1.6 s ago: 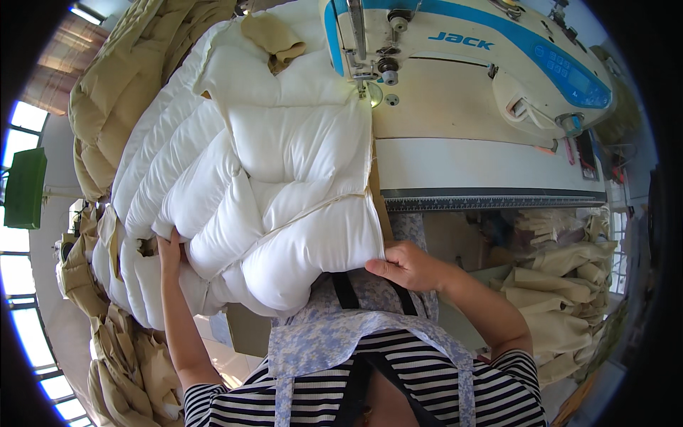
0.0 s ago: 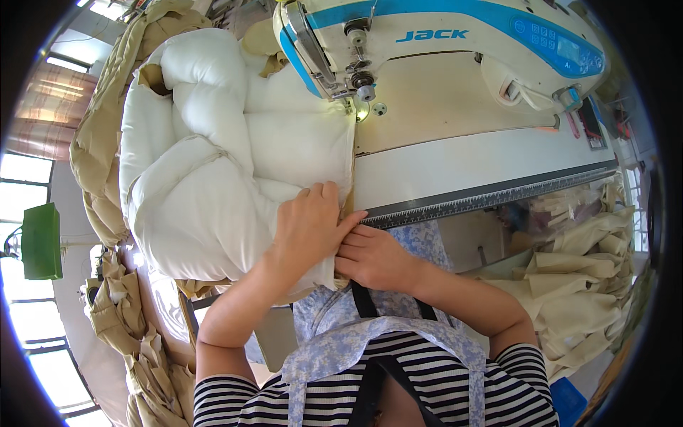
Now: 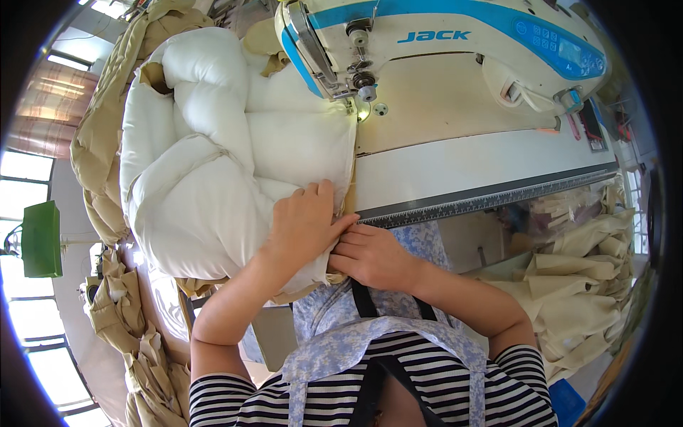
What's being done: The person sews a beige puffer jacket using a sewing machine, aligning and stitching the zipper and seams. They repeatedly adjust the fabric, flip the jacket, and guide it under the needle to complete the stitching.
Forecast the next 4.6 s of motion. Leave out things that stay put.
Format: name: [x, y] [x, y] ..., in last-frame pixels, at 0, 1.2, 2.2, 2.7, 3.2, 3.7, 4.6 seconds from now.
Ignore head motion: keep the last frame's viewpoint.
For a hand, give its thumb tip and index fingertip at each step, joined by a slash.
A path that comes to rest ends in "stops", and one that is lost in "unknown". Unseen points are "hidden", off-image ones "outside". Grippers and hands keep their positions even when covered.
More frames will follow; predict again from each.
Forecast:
inside-out puffer jacket with white padding: [237, 160] [241, 159] [234, 137] [233, 136] [235, 131] [237, 131] [228, 126]
left hand: [340, 210]/[322, 202] [351, 196]/[360, 183] [327, 167]/[333, 144] [339, 179]/[343, 164] [343, 184]/[354, 168] [344, 185]/[351, 174] [351, 159]/[350, 151]
right hand: [343, 266]/[334, 259] [367, 264]/[357, 251] [359, 239]/[349, 227] [368, 223]/[361, 216] [379, 222]/[371, 215] [376, 225]/[375, 219] [374, 197]/[379, 193]

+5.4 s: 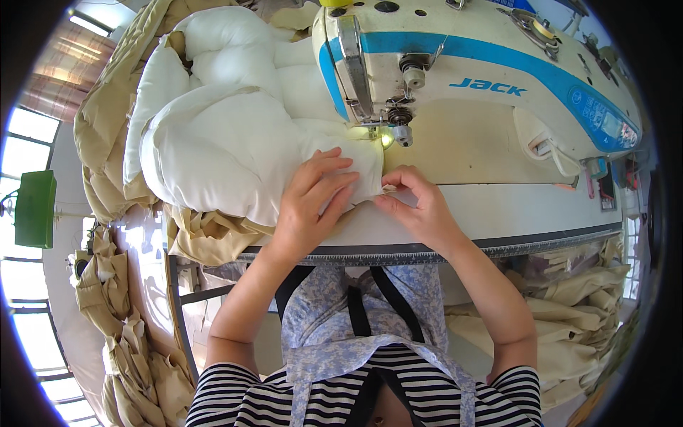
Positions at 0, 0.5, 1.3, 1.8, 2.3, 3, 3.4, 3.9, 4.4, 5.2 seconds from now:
inside-out puffer jacket with white padding: [237, 128] [237, 121] [241, 122] [242, 125] [241, 127] [243, 121] [241, 114] [244, 107] [243, 105] [232, 101]
left hand: [349, 191]/[353, 173] [366, 184]/[365, 175] [355, 205]/[362, 196] [354, 210]/[363, 203] [357, 215]/[369, 204] [365, 181]/[364, 173] [362, 174]/[368, 163] [359, 166]/[367, 155] [357, 157]/[367, 142] [325, 152]/[338, 131]
right hand: [376, 202]/[381, 186] [382, 208]/[379, 188] [407, 185]/[397, 175] [397, 178]/[389, 170] [395, 182]/[382, 170] [387, 179]/[387, 173] [392, 169]/[392, 166] [398, 164]/[389, 157] [404, 160]/[387, 145] [401, 176]/[384, 166]

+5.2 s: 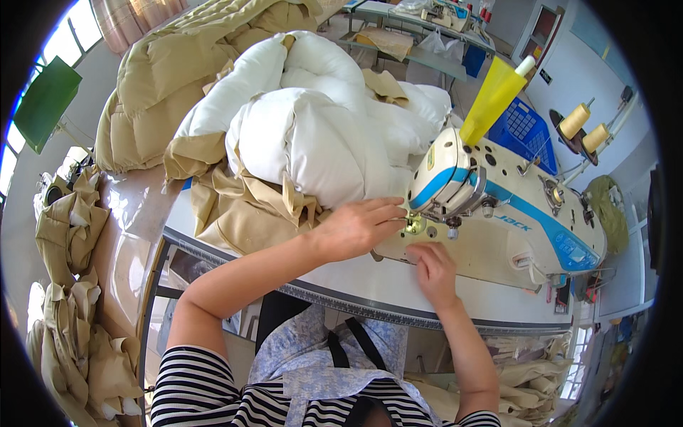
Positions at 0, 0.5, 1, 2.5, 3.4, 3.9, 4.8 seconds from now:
inside-out puffer jacket with white padding: [304, 133] [304, 155] [289, 95] [396, 97] stops
beige puffer jacket: [171, 80] [171, 80] [171, 80] [206, 173] [295, 294] [294, 277] [308, 281]
left hand: [375, 219]/[394, 208] [257, 248]/[246, 188] [214, 50]/[212, 42] [277, 384]/[269, 361] [320, 208]/[310, 196] [352, 205]/[369, 190] [377, 262]/[388, 249]
right hand: [418, 255]/[410, 245] [276, 253]/[279, 209] [325, 216]/[309, 189] [357, 179]/[340, 172] [439, 348]/[435, 346] [384, 293]/[397, 256] [398, 277]/[407, 250]

